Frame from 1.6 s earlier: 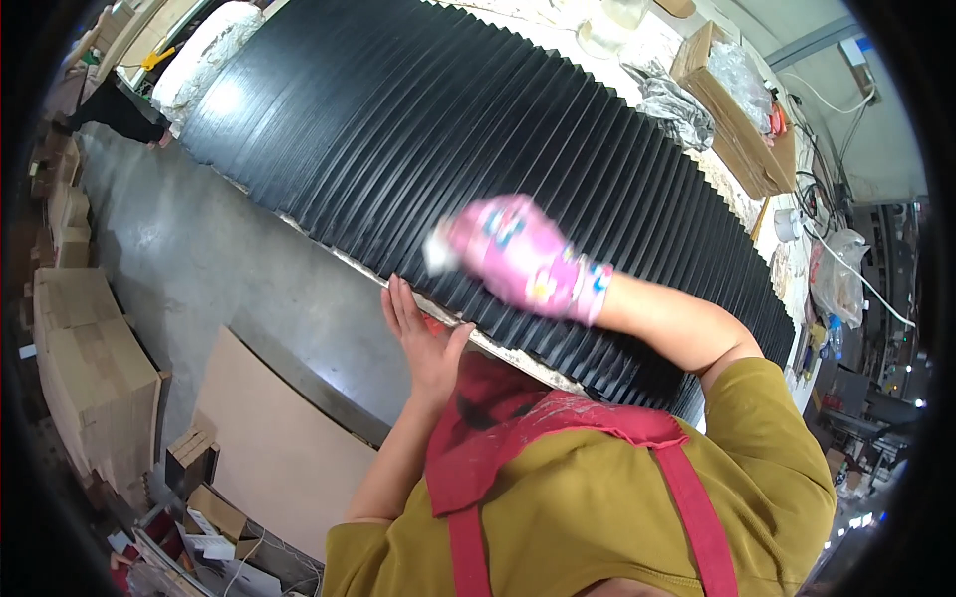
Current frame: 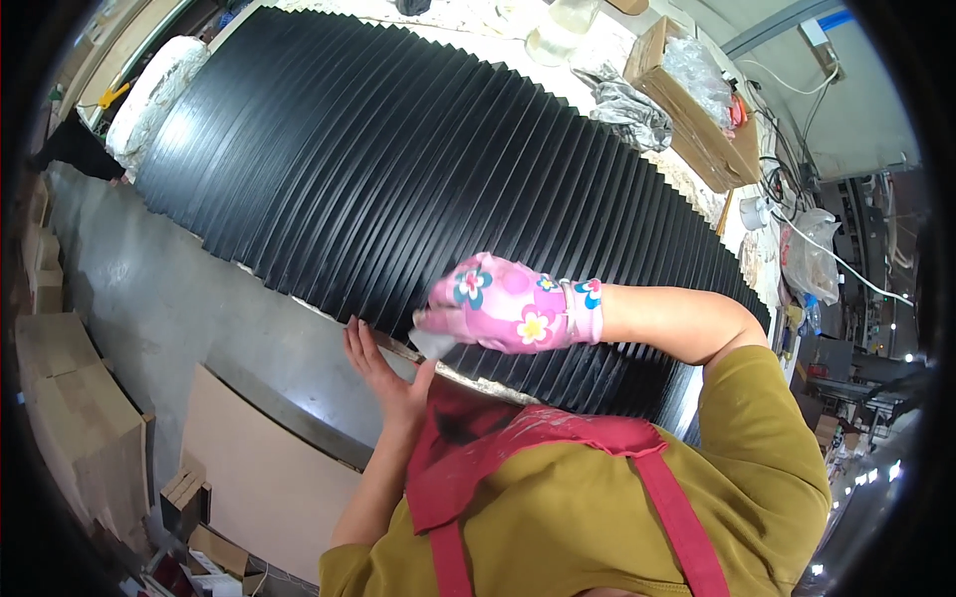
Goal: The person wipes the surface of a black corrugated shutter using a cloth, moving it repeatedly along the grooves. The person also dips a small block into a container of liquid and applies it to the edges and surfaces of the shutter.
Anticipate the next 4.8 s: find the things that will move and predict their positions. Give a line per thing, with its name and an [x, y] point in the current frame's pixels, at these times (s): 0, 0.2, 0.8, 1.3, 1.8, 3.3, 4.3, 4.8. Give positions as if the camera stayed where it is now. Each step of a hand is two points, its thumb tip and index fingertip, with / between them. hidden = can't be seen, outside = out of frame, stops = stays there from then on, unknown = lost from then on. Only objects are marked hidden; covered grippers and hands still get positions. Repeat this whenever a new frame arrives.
small white sponge block with a black face: [432, 340] [511, 89] [496, 193] [473, 235] [504, 103] [578, 217] [421, 254] [483, 195]
left hand: [429, 357]/[360, 322] [439, 356]/[365, 317] [427, 361]/[357, 325] [427, 362]/[356, 326] [426, 358]/[361, 322] [351, 286]/[345, 238] [535, 88]/[532, 89] [531, 85]/[529, 88]
right hand: [463, 304]/[425, 278] [515, 124]/[507, 94] [522, 186]/[507, 166] [502, 200]/[478, 177] [511, 124]/[496, 103] [584, 238]/[595, 199] [452, 253]/[437, 220] [508, 192]/[490, 166]

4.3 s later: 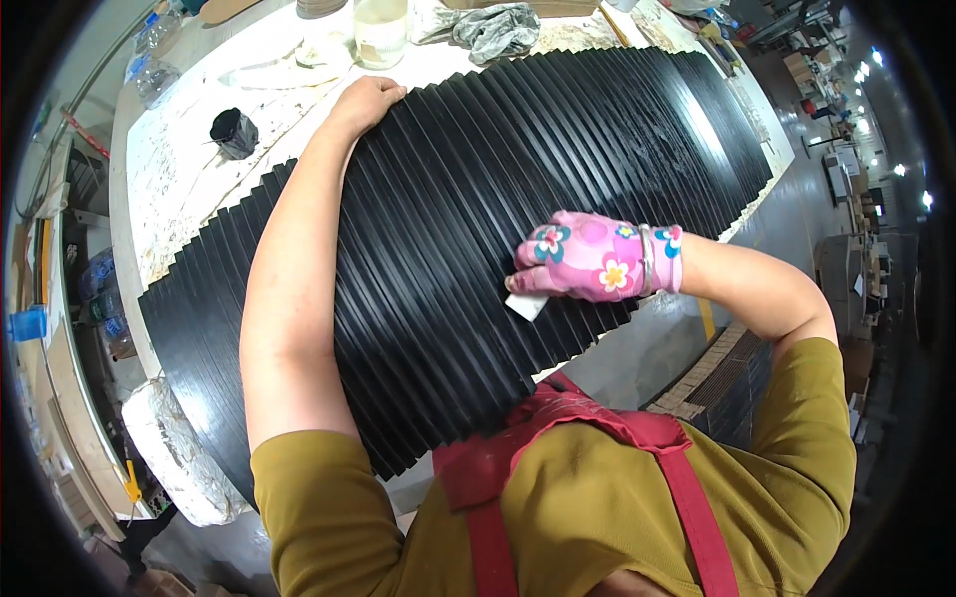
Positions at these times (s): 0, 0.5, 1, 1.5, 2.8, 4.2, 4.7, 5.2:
small white sponge block with a black face: [527, 303] [503, 216] [572, 344] [514, 189] [505, 195] [604, 268] [579, 320] [574, 323]
left hand: [405, 90]/[399, 92] [399, 92]/[396, 94] [400, 91]/[397, 95] [388, 98]/[384, 103] [345, 229]/[335, 209] [596, 346]/[552, 360] [577, 343]/[559, 348] [561, 345]/[558, 341]
right hand: [543, 278]/[507, 272] [515, 194]/[481, 191] [580, 316]/[555, 314] [533, 174]/[504, 167] [519, 175]/[486, 169] [585, 233]/[565, 235] [593, 290]/[566, 301] [601, 310]/[570, 312]

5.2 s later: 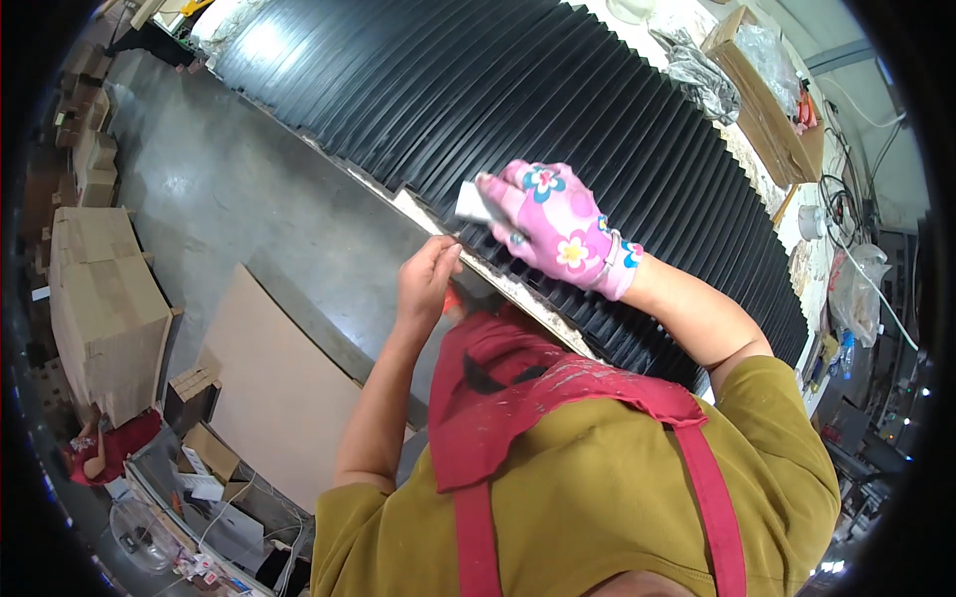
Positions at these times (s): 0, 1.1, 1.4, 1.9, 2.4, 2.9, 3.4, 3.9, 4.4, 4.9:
small white sponge block with a black face: [476, 203] [576, 218] [621, 129] [600, 222] [604, 209] [393, 109] [431, 30] [491, 3] outside outside
left hand: [452, 249]/[456, 247] [471, 290]/[451, 265] [496, 292]/[476, 286] [498, 290]/[477, 289] [444, 283]/[444, 271] [320, 255]/[319, 249] [287, 137]/[292, 139] outside outside outside
right hand: [503, 235]/[485, 189] [607, 203]/[585, 175] [639, 142]/[630, 123] [628, 228]/[616, 202] [633, 221]/[607, 189] [419, 111]/[392, 92] [437, 33]/[423, 29] [514, 7]/[493, 2] outside outside

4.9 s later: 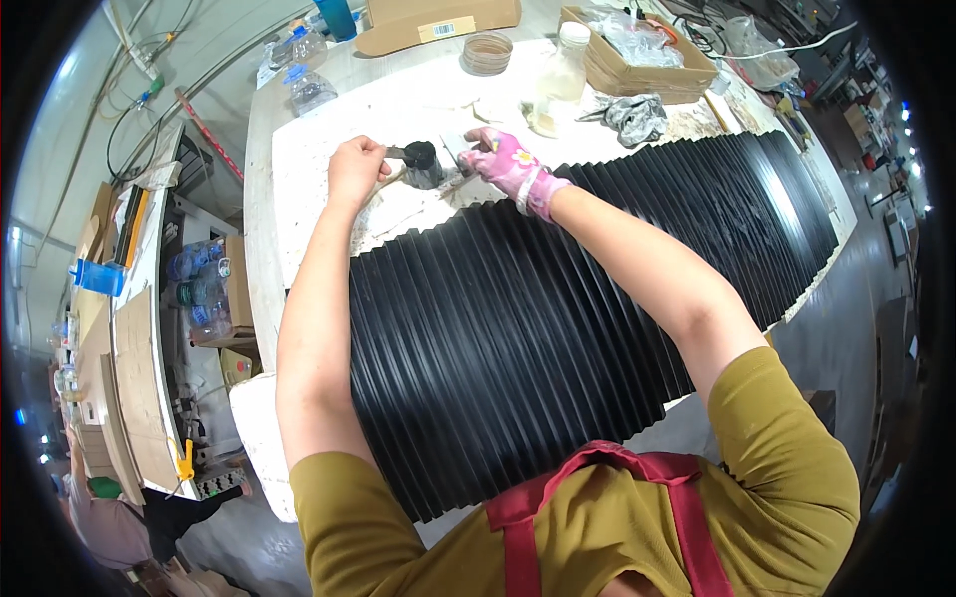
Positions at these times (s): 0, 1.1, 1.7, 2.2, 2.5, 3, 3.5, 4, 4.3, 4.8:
small white sponge block with a black face: [460, 152] [428, 155] [429, 152] [438, 146] [433, 150] [434, 146] [423, 151] [434, 144] [429, 148] [417, 138]
thin metal spatula: [397, 152] [387, 159] [396, 163] [403, 170] [405, 176] [404, 170] [403, 174] [396, 162] [406, 158] [404, 150]
left hand: [381, 150]/[382, 157] [362, 167]/[366, 171] [377, 177]/[382, 180] [380, 183]/[386, 189] [389, 186]/[393, 190] [384, 181]/[389, 186] [390, 184]/[396, 188] [378, 167]/[382, 175] [395, 159]/[392, 168] [393, 151]/[393, 156]
right hand: [456, 155]/[463, 140] [438, 138]/[433, 149] [449, 144]/[439, 158] [453, 142]/[441, 151] [450, 143]/[438, 150] [448, 139]/[439, 149] [439, 140]/[432, 151] [448, 135]/[440, 144] [437, 134]/[434, 146] [424, 145]/[431, 131]

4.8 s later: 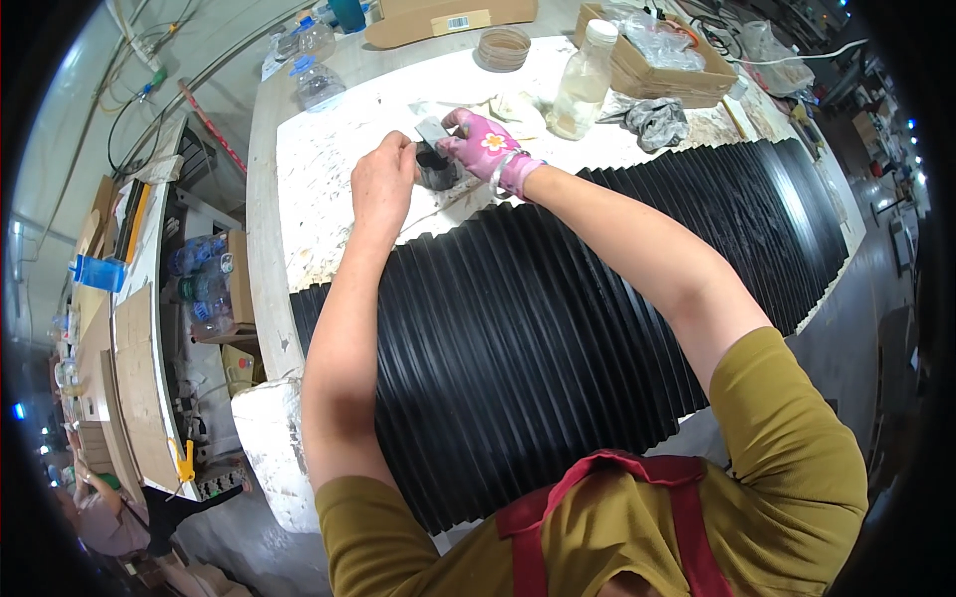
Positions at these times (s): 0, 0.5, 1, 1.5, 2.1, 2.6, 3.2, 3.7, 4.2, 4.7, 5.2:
small white sponge block with a black face: [433, 134] [440, 117] [431, 135] [473, 117] [650, 116] [694, 174] [740, 292] [731, 276] [654, 165] [710, 237] [732, 367]
left hand: [409, 148]/[408, 153] [415, 157]/[409, 160] [411, 144]/[409, 150] [417, 155]/[410, 161] [444, 233]/[434, 226] [692, 396]/[699, 368] [689, 444]/[682, 438] [717, 405]/[706, 401] [729, 392]/[716, 389] stops
right hand: [441, 142]/[448, 128] [446, 116]/[444, 114] [436, 137]/[440, 125] [495, 114]/[474, 123] [667, 121]/[649, 111] [701, 182]/[686, 153] [731, 270]/[717, 269] [734, 256]/[721, 256] [668, 169]/[656, 172] [721, 257]/[707, 241] [741, 351]/[731, 352]

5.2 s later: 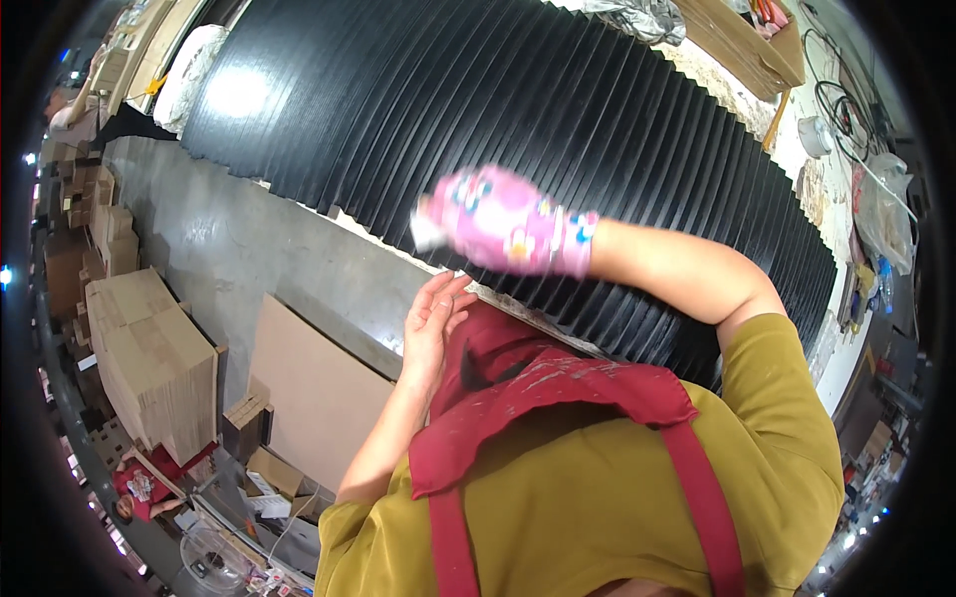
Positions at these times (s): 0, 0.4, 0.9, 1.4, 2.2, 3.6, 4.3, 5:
small white sponge block with a black face: [429, 230] [423, 278] [381, 247] [528, 300] [598, 73] [624, 59] [549, 279] [549, 229]
left hand: [448, 293]/[450, 274] [412, 293]/[414, 279] [403, 280]/[404, 267] [417, 285]/[420, 271] [459, 304]/[455, 281] [472, 310]/[474, 293] [483, 313]/[489, 291] [498, 309]/[507, 280]
right hand: [463, 236]/[444, 216] [447, 260]/[409, 240] [419, 246]/[383, 225] [557, 284]/[514, 266] [621, 84]/[605, 56] [640, 78]/[637, 61] [577, 291]/[552, 259] [568, 255]/[561, 222]

